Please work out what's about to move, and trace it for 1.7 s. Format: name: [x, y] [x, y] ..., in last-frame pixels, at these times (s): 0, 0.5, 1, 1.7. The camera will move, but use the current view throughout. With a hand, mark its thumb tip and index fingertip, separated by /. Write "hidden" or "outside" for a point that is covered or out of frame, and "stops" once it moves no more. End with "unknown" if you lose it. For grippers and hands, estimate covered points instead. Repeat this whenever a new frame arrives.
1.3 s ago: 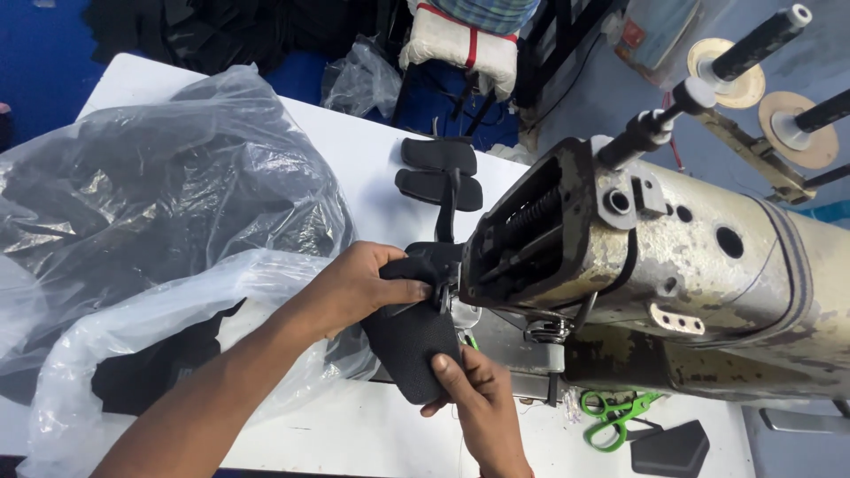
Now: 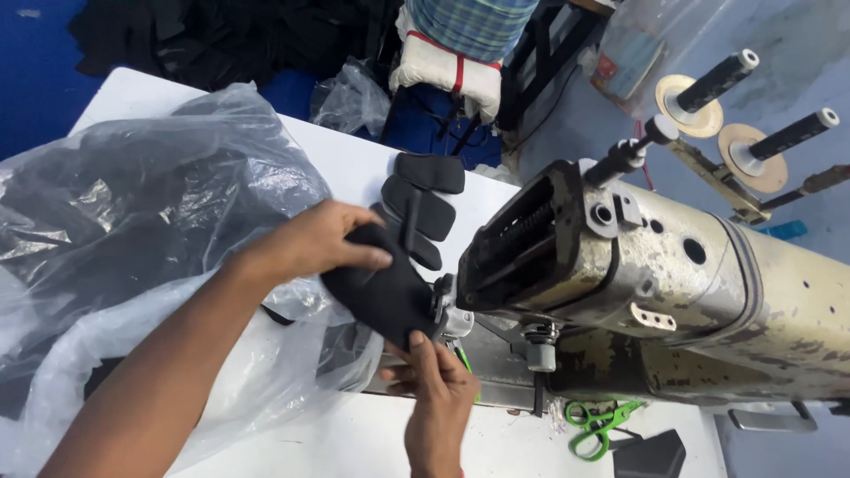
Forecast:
black padded fabric piece: [380, 288] [376, 337] [399, 328] [413, 290]
left hand: [388, 266]/[393, 247] [354, 346]/[366, 324] [383, 349]/[392, 343] [397, 294]/[395, 276]
right hand: [421, 335]/[402, 342] [423, 341]/[413, 344] [420, 370]/[416, 364] [388, 360]/[377, 361]

